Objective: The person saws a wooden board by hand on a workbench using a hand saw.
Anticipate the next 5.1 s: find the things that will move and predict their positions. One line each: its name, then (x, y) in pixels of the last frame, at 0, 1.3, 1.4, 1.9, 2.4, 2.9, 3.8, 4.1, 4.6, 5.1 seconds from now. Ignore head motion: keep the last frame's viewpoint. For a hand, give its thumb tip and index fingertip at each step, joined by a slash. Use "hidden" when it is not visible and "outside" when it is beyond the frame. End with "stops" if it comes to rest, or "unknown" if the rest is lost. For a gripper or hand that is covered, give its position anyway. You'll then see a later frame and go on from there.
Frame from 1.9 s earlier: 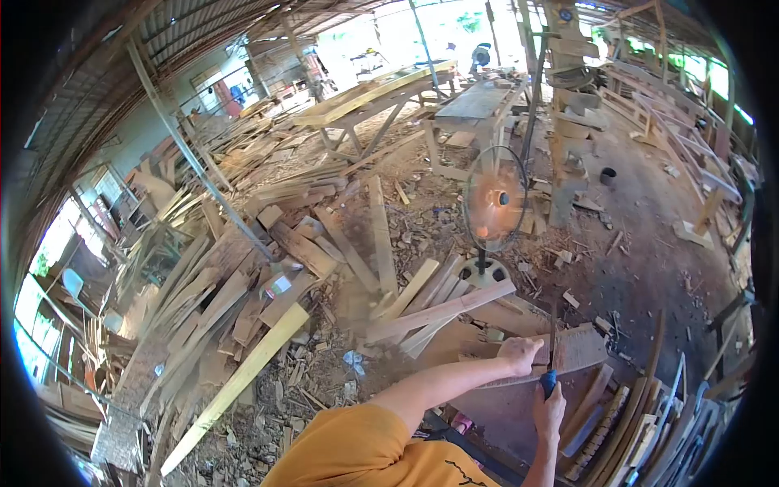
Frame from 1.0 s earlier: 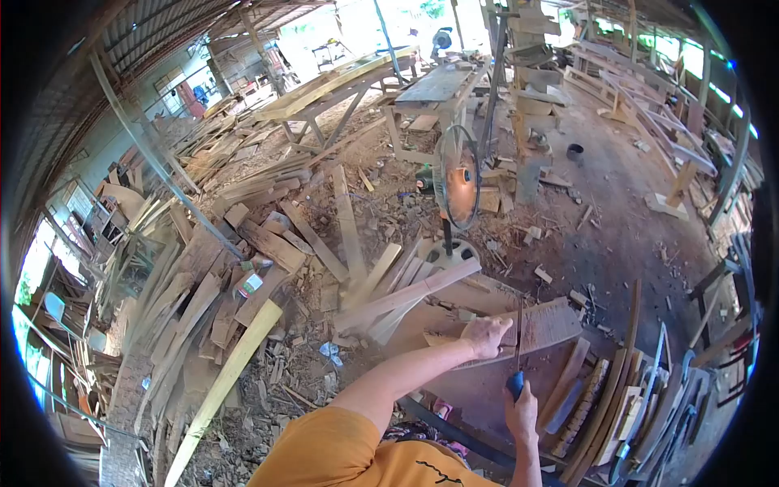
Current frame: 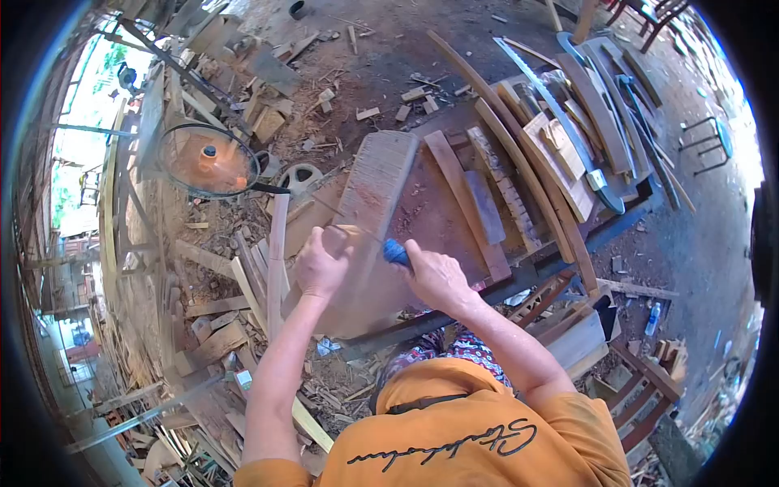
small blue-handled saw: (365, 231) (468, 168) stops
long hand saw with silver and black handle: (561, 119) (561, 119) (561, 119) (565, 155) (383, 251) (375, 248) (366, 231) (354, 223) (382, 229) (391, 235)
short wooden board: (326, 258) (329, 257) (329, 258) (325, 261) (321, 262) (322, 259) (326, 293) (321, 273) (328, 282) (337, 278)
right hand: (399, 265)/(412, 255) (581, 189)/(596, 177) (599, 205)/(612, 185) (584, 209)/(590, 213) (430, 310)/(438, 292) (429, 306)/(438, 291) (416, 289)/(425, 283) (413, 282)/(425, 288) (433, 283)/(444, 280) (429, 282)/(441, 280)

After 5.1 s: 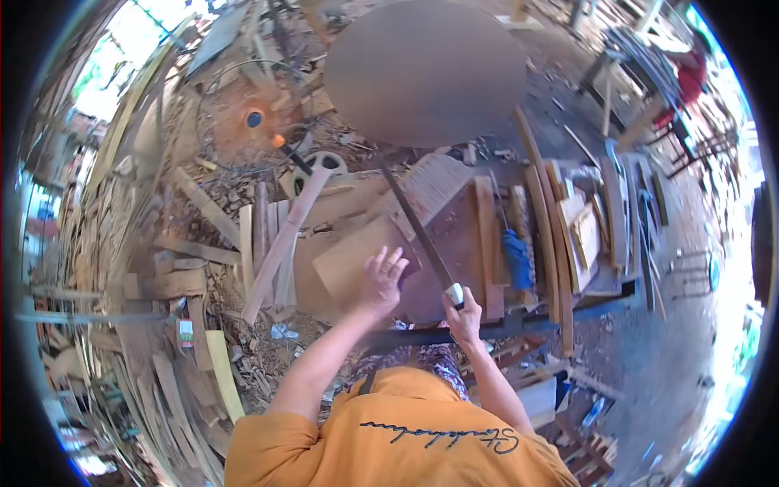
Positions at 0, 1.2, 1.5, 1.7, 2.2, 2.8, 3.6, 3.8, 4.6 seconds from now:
long hand saw with silver and black handle: (426, 243) (422, 260) (416, 252) (413, 249) (409, 237) (395, 214) (401, 222) (414, 242) (419, 248)
short wooden board: (360, 262) (354, 249) (353, 248) (350, 249) (350, 246) (352, 244) (357, 246) stops
left hand: (399, 278)/(404, 261) (370, 217)/(354, 208) (377, 219)/(364, 207) stops
right hand: (445, 295)/(455, 298) (435, 306)/(445, 307) (440, 308)/(451, 308) (435, 305)/(445, 306) (433, 300)/(440, 300) (418, 272)/(427, 271) (423, 280)/(432, 279) (439, 309)/(447, 308) (445, 313)/(452, 310)

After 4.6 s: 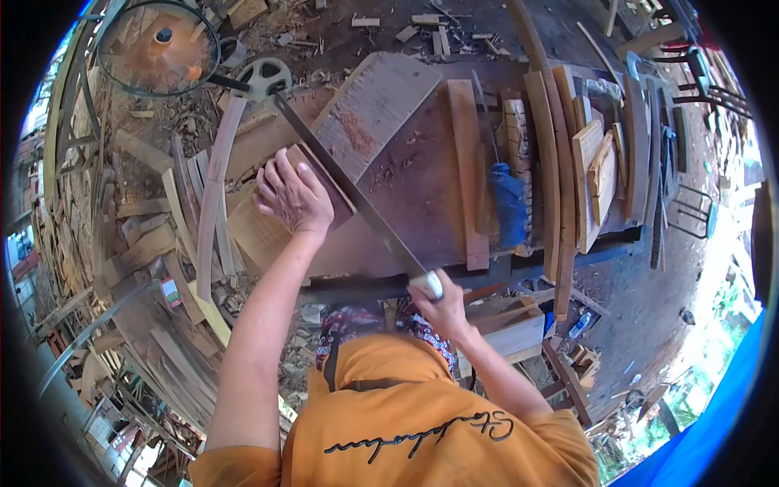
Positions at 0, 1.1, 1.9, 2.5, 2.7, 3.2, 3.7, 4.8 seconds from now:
long hand saw with silver and black handle: (365, 209) (354, 198) (345, 188) (352, 197) (337, 180) (378, 211) (349, 187) (357, 214)
right hand: (410, 288)/(420, 281) (398, 273)/(409, 268) (389, 262)/(400, 257) (401, 272)/(411, 267) (384, 250)/(396, 245) (412, 278)/(420, 263) (396, 269)/(403, 266) (393, 279)/(404, 275)

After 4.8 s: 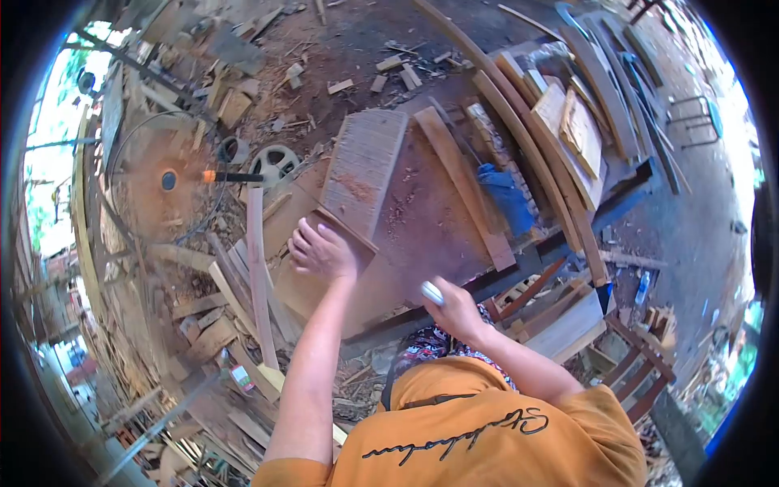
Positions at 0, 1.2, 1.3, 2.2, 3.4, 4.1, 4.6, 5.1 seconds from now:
long hand saw with silver and black handle: (377, 252) (398, 261) (385, 267) (359, 245) (346, 227) (343, 222) (378, 227) (390, 260)
right hand: (424, 297)/(434, 291) (436, 298)/(446, 290) (428, 303)/(438, 296) (421, 288)/(422, 281) (401, 273)/(402, 262) (391, 257)/(396, 249) (420, 272)/(437, 264) (432, 300)/(446, 293)

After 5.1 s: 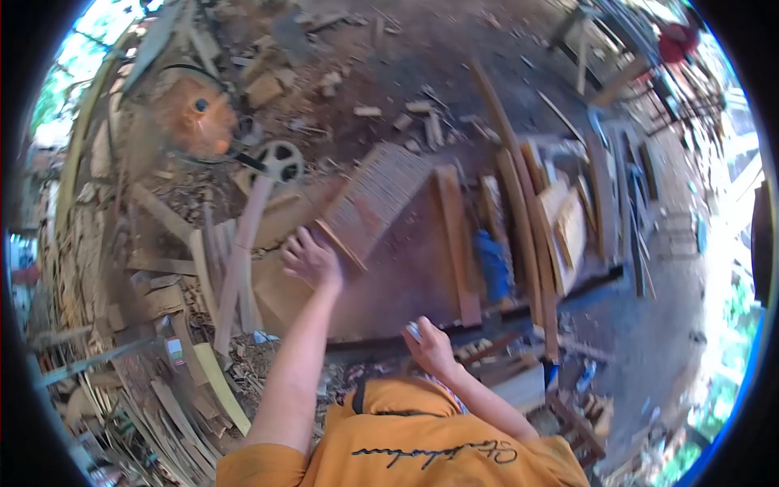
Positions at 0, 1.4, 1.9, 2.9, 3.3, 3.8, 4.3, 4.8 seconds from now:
long hand saw with silver and black handle: (377, 289) (377, 236) (386, 237) hidden hidden hidden (399, 273) (395, 273)
left hand: (318, 233)/(305, 232) (333, 234)/(309, 222) (324, 234)/(302, 224) (338, 245)/(304, 226) (330, 239)/(303, 225) stops
right hand: (404, 334)/(419, 331) (422, 296)/(435, 297) (426, 288)/(440, 287) (418, 301)/(431, 297) stops

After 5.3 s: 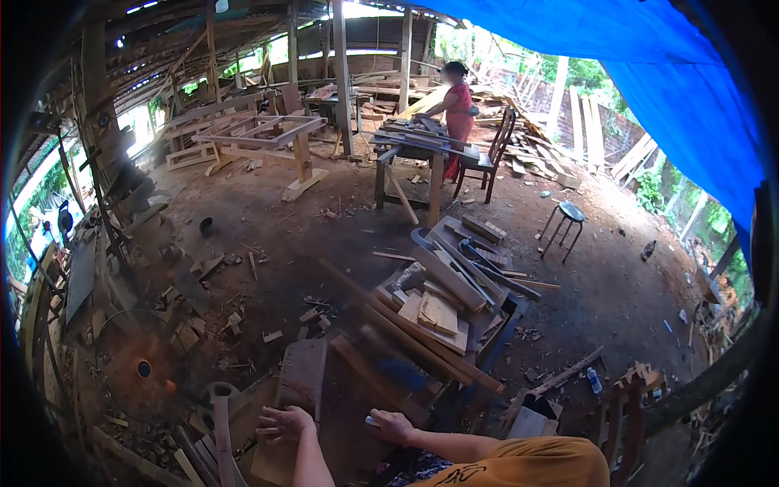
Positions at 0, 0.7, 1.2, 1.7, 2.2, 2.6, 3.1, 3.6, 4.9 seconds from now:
long hand saw with silver and black handle: (341, 412) (340, 412) (331, 408) stops

